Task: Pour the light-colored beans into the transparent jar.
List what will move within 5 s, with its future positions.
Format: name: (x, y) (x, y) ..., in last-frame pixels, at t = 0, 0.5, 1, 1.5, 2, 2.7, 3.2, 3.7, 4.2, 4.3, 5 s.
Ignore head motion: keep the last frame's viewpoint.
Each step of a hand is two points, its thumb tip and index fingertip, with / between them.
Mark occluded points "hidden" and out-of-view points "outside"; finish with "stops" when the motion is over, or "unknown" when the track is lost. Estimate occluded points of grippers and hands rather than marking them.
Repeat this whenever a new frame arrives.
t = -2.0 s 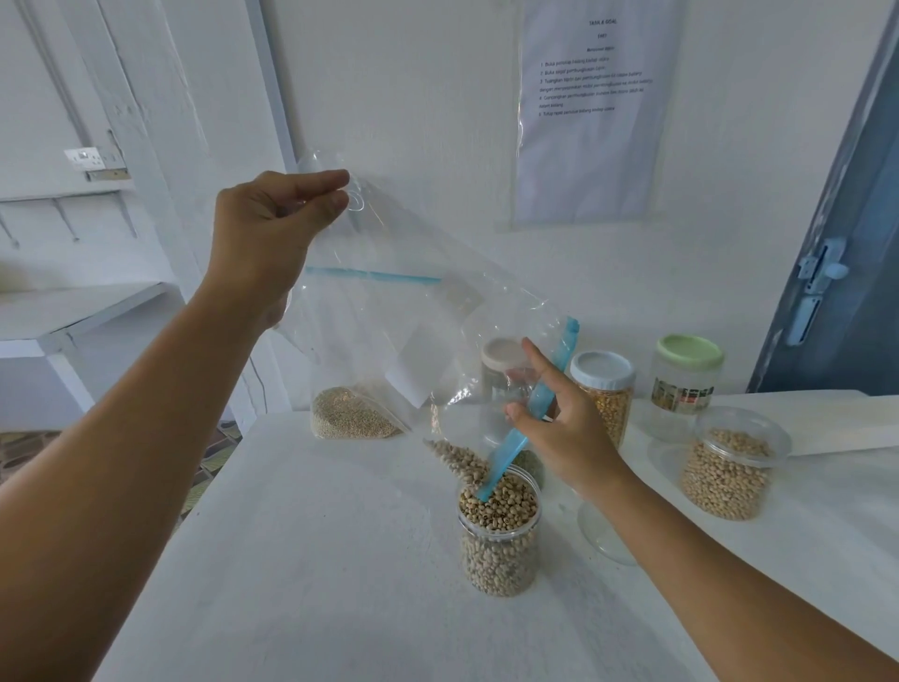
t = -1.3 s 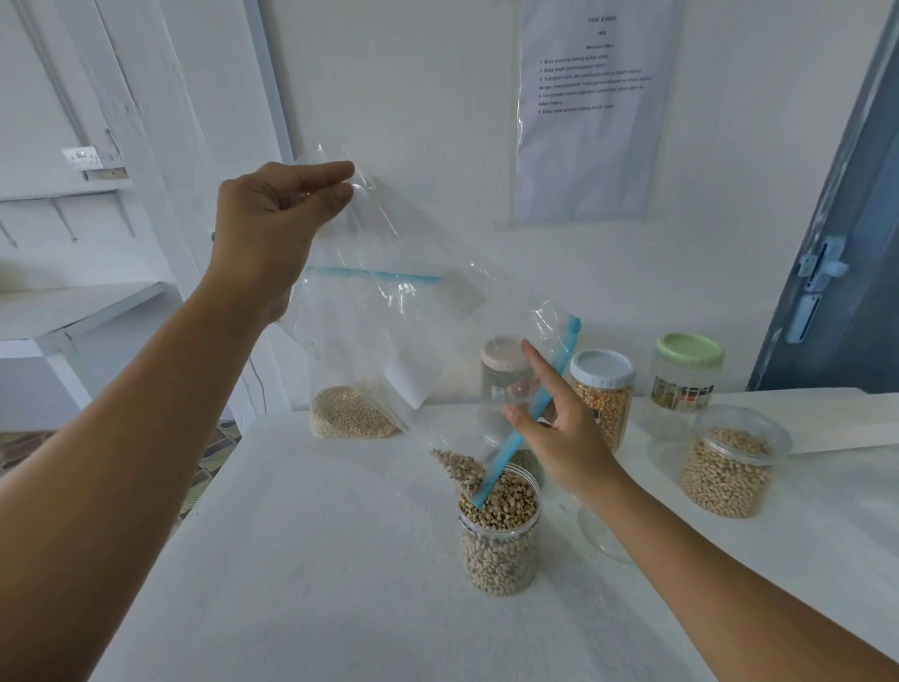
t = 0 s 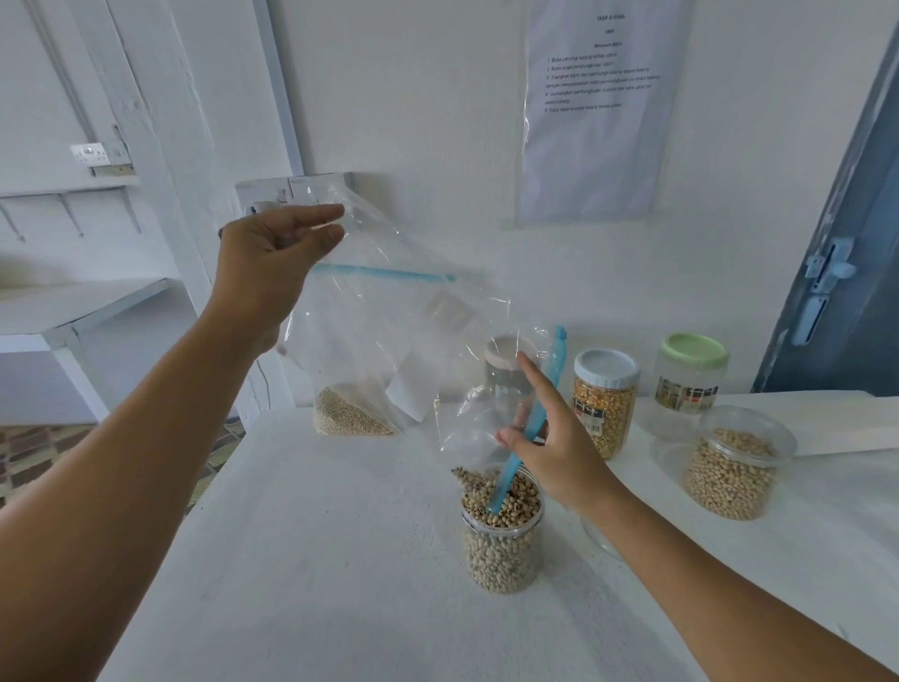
clear zip bag with blue seal and white label: (421, 345) (429, 366) (456, 383) (467, 379) (463, 379) (470, 380) (470, 379) (461, 382) (467, 385) (469, 382) (467, 397)
left hand: (341, 231)/(338, 204) (355, 375)/(348, 337) (465, 462)/(473, 443) (469, 442)/(483, 432) (479, 457)/(488, 428) (483, 451)/(488, 411) (446, 417)/(413, 376) (452, 411)/(426, 365) (454, 400)/(412, 355) (455, 400)/(420, 355) (451, 413)/(417, 366)
right hand: (503, 429)/(519, 351) (504, 424)/(515, 355) (503, 427)/(510, 358) (495, 456)/(507, 385) (498, 451)/(511, 386) (501, 447)/(519, 385) (504, 451)/(515, 389) (506, 450)/(516, 389) (503, 447)/(514, 391) stops

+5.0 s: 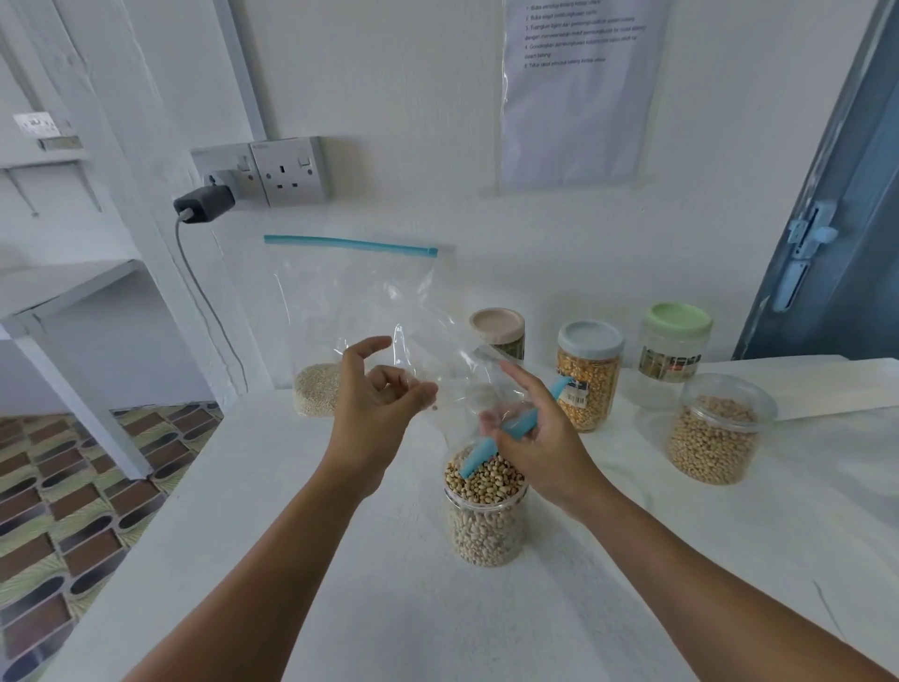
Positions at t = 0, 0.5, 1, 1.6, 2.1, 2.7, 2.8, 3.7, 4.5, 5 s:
clear zip bag with blue seal and white label: (447, 373) (457, 381) (465, 397) (463, 394) (459, 395) (444, 397) (444, 398) (415, 351) (404, 331) (408, 341)
left hand: (431, 390)/(394, 343) (443, 397)/(403, 345) (435, 393)/(393, 377) (439, 377)/(403, 341) (440, 372)/(403, 336) (379, 383)/(344, 376) (343, 390)/(328, 409) (279, 308)/(283, 304) (268, 287)/(264, 275) (289, 288)/(279, 279)
right hand: (486, 418)/(500, 361) (499, 433)/(507, 365) (499, 423)/(512, 355) (481, 426)/(506, 351) (473, 422)/(496, 356) (498, 415)/(500, 356) (500, 416)/(499, 358) (501, 436)/(496, 377) stops

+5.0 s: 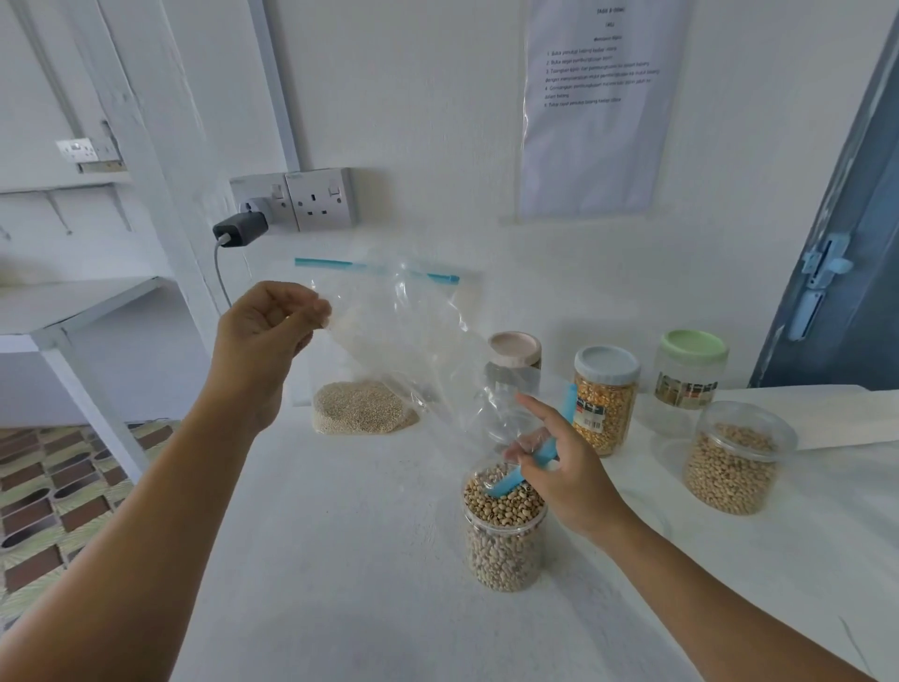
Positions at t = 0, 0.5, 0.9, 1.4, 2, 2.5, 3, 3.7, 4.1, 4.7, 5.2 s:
clear zip bag with blue seal and white label: (433, 363) (432, 367) (434, 366) (453, 391) (463, 413) (461, 409) (462, 406) (464, 412) stops
left hand: (323, 311)/(315, 302) (340, 315)/(305, 292) (405, 359)/(411, 379) (459, 405)/(428, 383) (443, 413)/(414, 380) (449, 395)/(417, 364) (484, 444)/(444, 410) (476, 430)/(454, 406) (481, 440)/(450, 410) (491, 451)/(456, 421) (488, 454)/(455, 424)
right hand: (521, 460)/(518, 396) (504, 457)/(515, 391) (498, 447)/(518, 381) (498, 449)/(535, 378) (501, 458)/(535, 382) (495, 456)/(544, 370) (486, 445)/(552, 361) (503, 437)/(547, 369) (493, 444)/(548, 365) (492, 440)/(554, 366) (496, 441)/(556, 365)

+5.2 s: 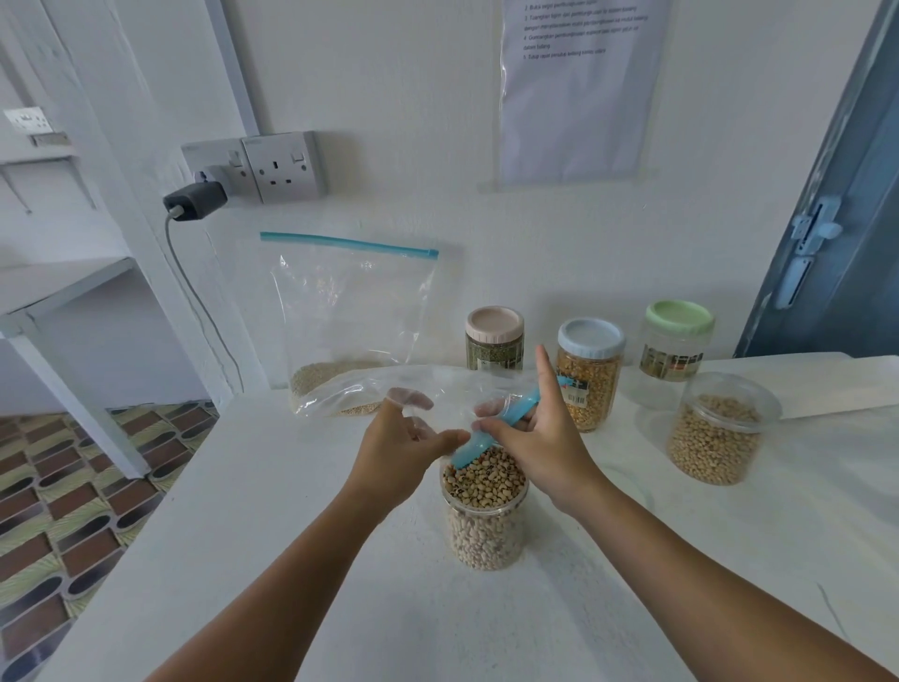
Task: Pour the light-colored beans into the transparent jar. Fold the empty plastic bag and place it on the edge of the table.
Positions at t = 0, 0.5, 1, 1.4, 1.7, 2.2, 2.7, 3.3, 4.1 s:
clear zip bag with blue seal and white label: (438, 397) (435, 394) (404, 419) (375, 445) (332, 432) (277, 386) (331, 428) (593, 394) (892, 408)
left hand: (466, 435)/(432, 405) (449, 430)/(408, 415) (365, 349)/(358, 358) (351, 344)/(357, 351) (297, 336)/(305, 323) (197, 307)/(204, 288) (229, 366)/(252, 331) (518, 304)/(528, 283) (804, 318)/(812, 290)
right hand: (475, 421)/(537, 340) (494, 403)/(482, 355) (471, 379)/(423, 384) (439, 358)/(407, 374) (426, 329)/(388, 325) (347, 362)/(340, 325) (394, 332)/(381, 310) (683, 297)/(666, 270) outside

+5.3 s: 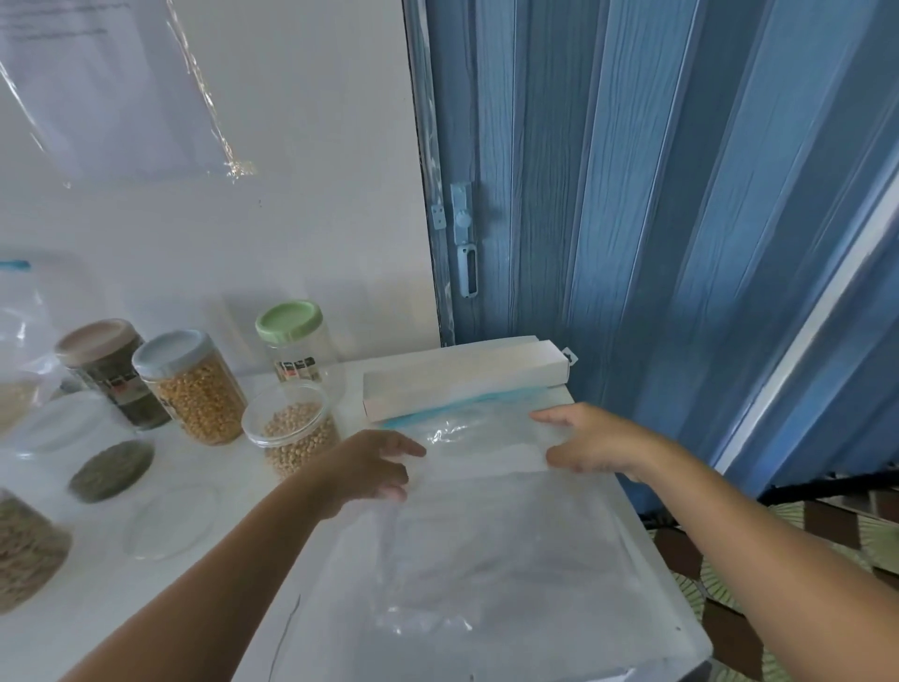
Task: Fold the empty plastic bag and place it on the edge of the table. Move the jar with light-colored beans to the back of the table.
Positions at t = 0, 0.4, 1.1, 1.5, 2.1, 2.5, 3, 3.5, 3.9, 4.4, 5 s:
clear zip bag with blue seal and white label: (485, 513) (477, 513) (473, 509) (469, 511) (475, 510) (473, 514) (471, 518) (476, 512) (371, 445) stops
clear round plastic lid: (171, 522) (171, 522) (171, 522) (171, 522) (171, 522) (171, 522) (171, 522) (171, 522) (171, 522) (171, 522) outside
long white cardboard box: (464, 382) (464, 382) (480, 348) (468, 376) (462, 371) stops
left hand: (403, 484)/(424, 456) (409, 437)/(413, 393) (403, 368)/(422, 344) (400, 396)/(419, 371) (465, 562)/(443, 469) (469, 592)/(444, 478) (472, 595)/(444, 480) (468, 561)/(441, 475) (200, 461)/(185, 444) outside outside
right hand: (549, 455)/(528, 410) (467, 458)/(469, 406) (452, 453)/(469, 409) (446, 442)/(467, 403) (464, 525)/(478, 457) (467, 555)/(483, 464) (466, 558)/(482, 464) (473, 510)/(479, 473) (258, 506)/(274, 441) (111, 582)/(178, 464) outside

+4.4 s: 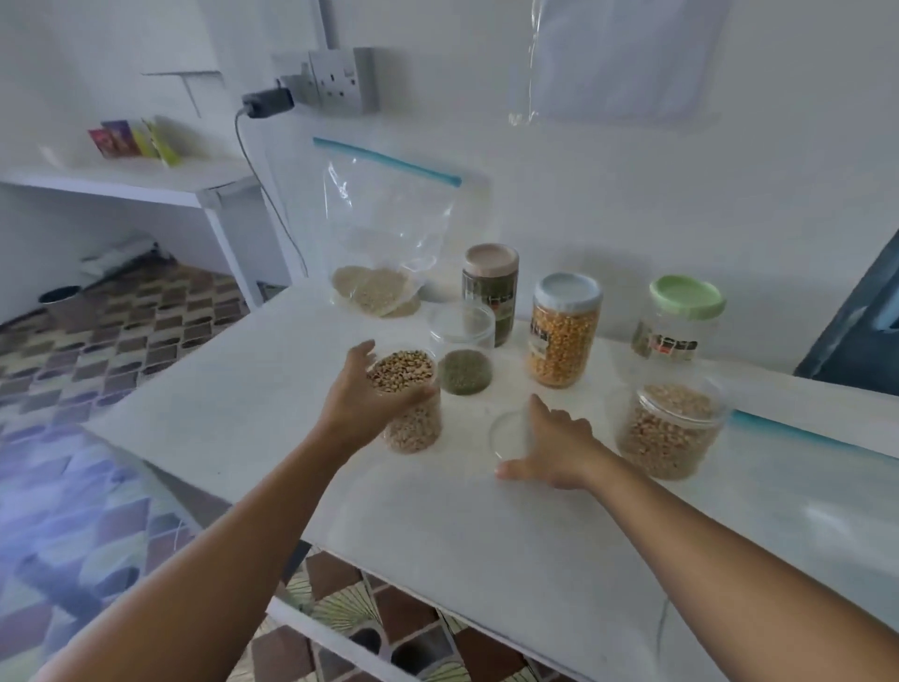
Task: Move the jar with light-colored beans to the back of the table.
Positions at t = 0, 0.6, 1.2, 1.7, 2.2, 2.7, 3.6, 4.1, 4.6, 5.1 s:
transparent jar of light-colored beans: (407, 404) (419, 410) (419, 408) (426, 411) (474, 422) (542, 412) (548, 406) (548, 406) (539, 385) (542, 374)
clear round plastic lid: (517, 436) (429, 343) (406, 371) (417, 377) (472, 389) (546, 379) (555, 378) (555, 378) (545, 353) (548, 346)
corn jar with light blue lid: (563, 330) (563, 330) (563, 330) (563, 330) (563, 330) (563, 330) (558, 314) (561, 301) (559, 288) (559, 288)
left hand: (435, 389)/(374, 342) (418, 419)/(402, 349) (415, 427)/(409, 354) (427, 433)/(414, 349) (486, 453)/(465, 364) (564, 448)/(536, 364) (481, 346)/(482, 308) (480, 348)/(478, 312) (475, 356)/(471, 319) (548, 366)/(548, 317)
right hand: (493, 473)/(536, 393) (393, 397)/(430, 291) (368, 406)/(395, 340) (389, 408)/(408, 332) (454, 424)/(483, 353) (527, 410)/(566, 352) (556, 328)/(568, 294) (562, 304)/(574, 262) (518, 391)/(535, 322) (601, 369)/(640, 330)

